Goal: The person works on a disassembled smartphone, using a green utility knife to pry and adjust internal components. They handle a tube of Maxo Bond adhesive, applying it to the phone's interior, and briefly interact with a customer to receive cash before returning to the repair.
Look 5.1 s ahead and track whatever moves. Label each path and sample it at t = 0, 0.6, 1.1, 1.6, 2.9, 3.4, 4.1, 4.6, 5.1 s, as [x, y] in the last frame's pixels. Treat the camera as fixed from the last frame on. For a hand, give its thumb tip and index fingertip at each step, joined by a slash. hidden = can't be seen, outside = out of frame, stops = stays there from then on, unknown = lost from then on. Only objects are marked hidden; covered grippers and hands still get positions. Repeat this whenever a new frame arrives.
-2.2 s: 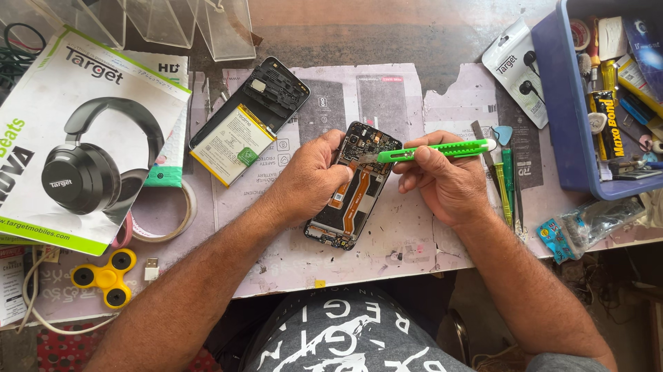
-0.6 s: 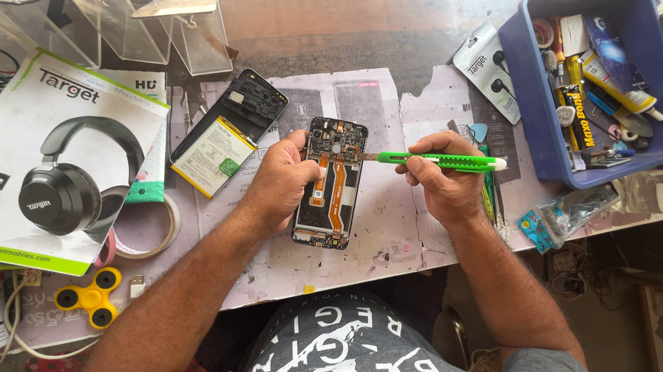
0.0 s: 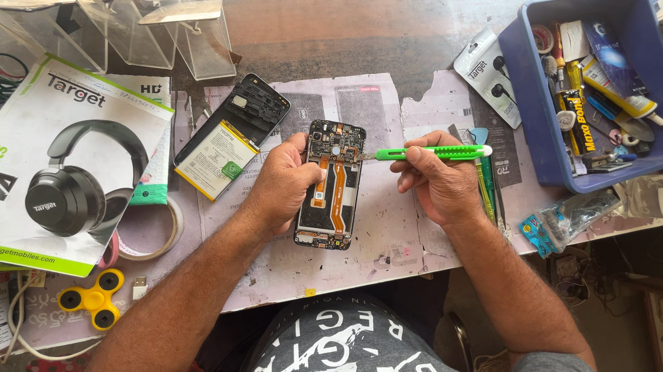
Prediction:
opened smartphone with orange flex cables: [330, 185] [336, 188] [340, 190] [343, 189] [349, 185] [345, 177] [339, 174] [340, 174] [346, 170]
green utility knife: [430, 153] [426, 170] [386, 169] [395, 167] [422, 182] [434, 228] [420, 262] [440, 222] [417, 177]
left hand: [324, 174]/[331, 153] [327, 179]/[338, 158] [332, 184]/[342, 154] [332, 182]/[344, 154] [332, 186]/[353, 151] [326, 174]/[341, 148] [322, 172]/[334, 147] [321, 168]/[335, 146] [333, 171]/[339, 135]
right hand: [415, 151]/[413, 148] [388, 168]/[402, 150] [359, 173]/[376, 156] [366, 168]/[385, 153] [385, 187]/[400, 173] [411, 229]/[396, 214] [389, 252]/[382, 249] [423, 208]/[419, 193] [368, 184]/[384, 153]

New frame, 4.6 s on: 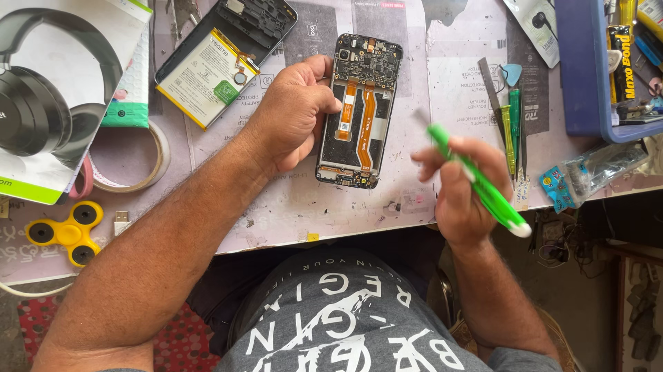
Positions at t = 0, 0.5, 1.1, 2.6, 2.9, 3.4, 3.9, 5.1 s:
opened smartphone with orange flex cables: [359, 111] [369, 106] [381, 107] [369, 81] stops
green utility knife: [474, 178] [453, 123] [468, 113] [450, 218] [440, 224] [443, 224] [435, 222] [424, 230]
left hand: [339, 101]/[357, 75] [355, 105]/[364, 60] [374, 137]/[383, 111] [370, 143]/[378, 121] [368, 140]/[375, 117] [369, 139]/[375, 115] [370, 140]/[380, 115] [370, 143]/[374, 119]
right hand: [456, 161]/[456, 141] [393, 126]/[417, 90] [414, 116]/[441, 86] [417, 192]/[436, 187] [411, 198]/[420, 198] [412, 199]/[421, 198] [406, 201]/[412, 196] [392, 210]/[398, 207]

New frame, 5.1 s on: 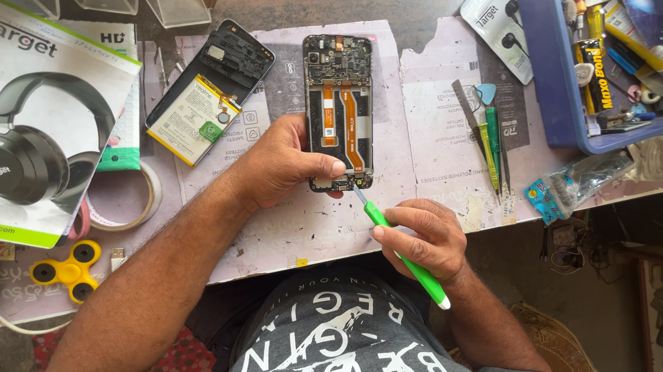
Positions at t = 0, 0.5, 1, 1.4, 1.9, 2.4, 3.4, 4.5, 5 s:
opened smartphone with orange flex cables: [340, 114] [341, 114] [351, 121] [356, 127] [345, 114] [341, 109] stops
green utility knife: [403, 249] [399, 247] [403, 253] [405, 256] [388, 241] [433, 228] [434, 227] [393, 234] [425, 233]
left hand: [342, 170]/[348, 146] [344, 171]/[349, 146] [350, 170]/[360, 148] [359, 173]/[364, 155] [344, 169]/[352, 145] [345, 166]/[349, 141] [344, 169]/[350, 139] [340, 167]/[346, 142] [342, 168]/[346, 143]
right hand: [374, 231]/[375, 228] [374, 228]/[370, 227] [380, 226]/[376, 228] [383, 237]/[382, 234] [373, 231]/[367, 222] [407, 203]/[423, 199] [402, 208]/[414, 201] [372, 225]/[369, 215] [392, 217]/[402, 209]

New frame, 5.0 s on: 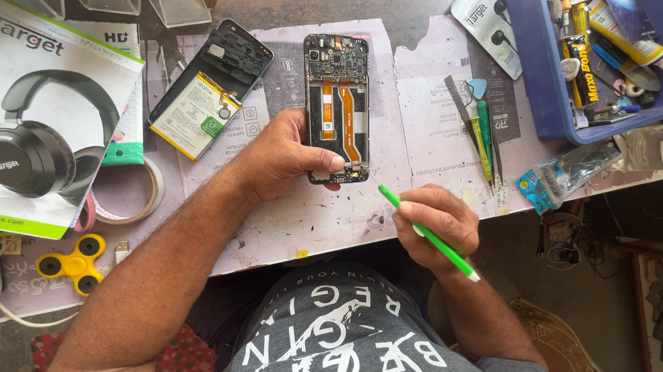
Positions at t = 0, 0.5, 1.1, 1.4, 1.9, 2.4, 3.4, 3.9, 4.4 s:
opened smartphone with orange flex cables: [338, 109] [338, 110] [338, 110] [339, 111] [341, 112] [340, 111] [342, 109] [345, 112] [347, 98]
green utility knife: [426, 229] [408, 238] [390, 244] [388, 246] [401, 237] [403, 233] [422, 222] [462, 196] [417, 161]
left hand: [342, 165]/[346, 140] [343, 163]/[347, 135] [343, 159]/[348, 135] [340, 159]/[348, 137] [342, 163]/[348, 140] [344, 165]/[348, 142] [340, 162]/[347, 137] [332, 164]/[342, 110] [339, 155]/[337, 81]
right hand: [392, 213]/[403, 205] [380, 227]/[382, 218] [364, 237]/[366, 229] [363, 238]/[365, 231] [375, 219]/[379, 218] [379, 215]/[382, 212] [390, 207]/[399, 199] [440, 185]/[444, 166] [368, 163]/[394, 132]

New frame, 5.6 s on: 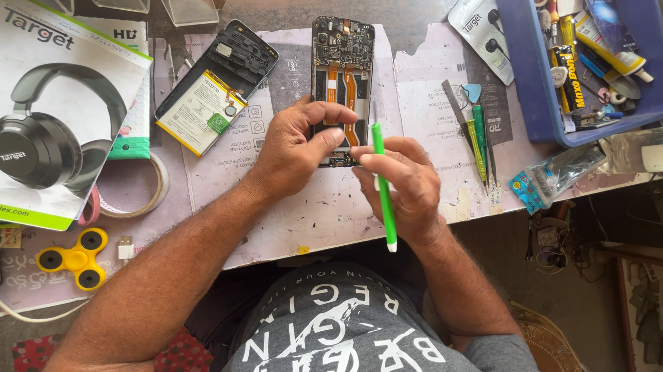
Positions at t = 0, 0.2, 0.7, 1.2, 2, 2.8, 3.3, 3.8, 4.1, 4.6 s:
opened smartphone with orange flex cables: [342, 93] [342, 94] [344, 92] [350, 90] [353, 93] [349, 91] [359, 99] [363, 100] [353, 95] [344, 95]
green utility knife: [383, 181] [374, 181] [382, 181] [425, 153] [405, 153] [409, 153] [407, 156] [410, 159] [416, 147] [413, 145]
left hand: [338, 136]/[351, 123] [326, 116]/[355, 110] [319, 119]/[357, 113] [331, 131]/[356, 116] [339, 144]/[359, 108] [336, 148]/[354, 104] [336, 146]/[363, 123] [337, 145]/[367, 124] [346, 147]/[363, 128] [352, 151]/[356, 127]
right hand: [354, 170]/[367, 159] [346, 167]/[358, 157] [353, 156]/[364, 158] [385, 147]/[412, 124] [365, 156]/[384, 127] [374, 149]/[395, 126] [362, 153]/[383, 123] [356, 154]/[381, 121] [362, 151]/[391, 118] [370, 149]/[390, 117]

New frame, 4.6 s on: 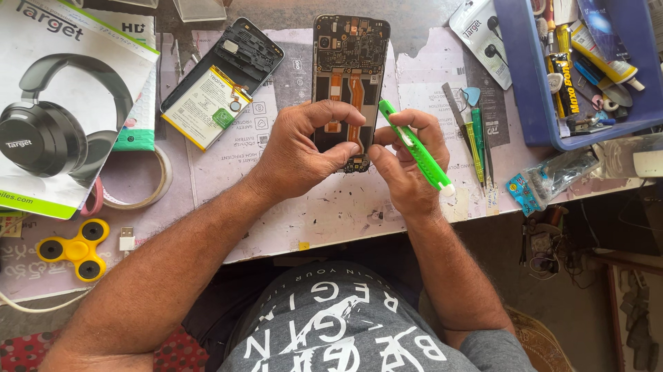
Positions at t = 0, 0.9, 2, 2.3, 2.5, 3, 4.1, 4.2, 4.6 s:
opened smartphone with orange flex cables: [349, 94] [350, 97] [355, 100] [342, 91] [337, 84] [340, 86] stops
green utility knife: [415, 146] [412, 152] [414, 156] [439, 156] [428, 167] [410, 158] [410, 162] [401, 170] [390, 168]
left hand: [356, 150]/[361, 126] [349, 145]/[362, 128] [359, 164]/[364, 133] [356, 151]/[357, 123] [358, 146]/[357, 118] [354, 147]/[356, 122] stops
right hand: [372, 148]/[394, 118] [368, 160]/[392, 121] [365, 154]/[388, 125] [424, 148]/[435, 127] [376, 172]/[420, 150] [355, 160]/[395, 135] [360, 152]/[396, 143] [356, 157]/[389, 156] [356, 154]/[379, 155]

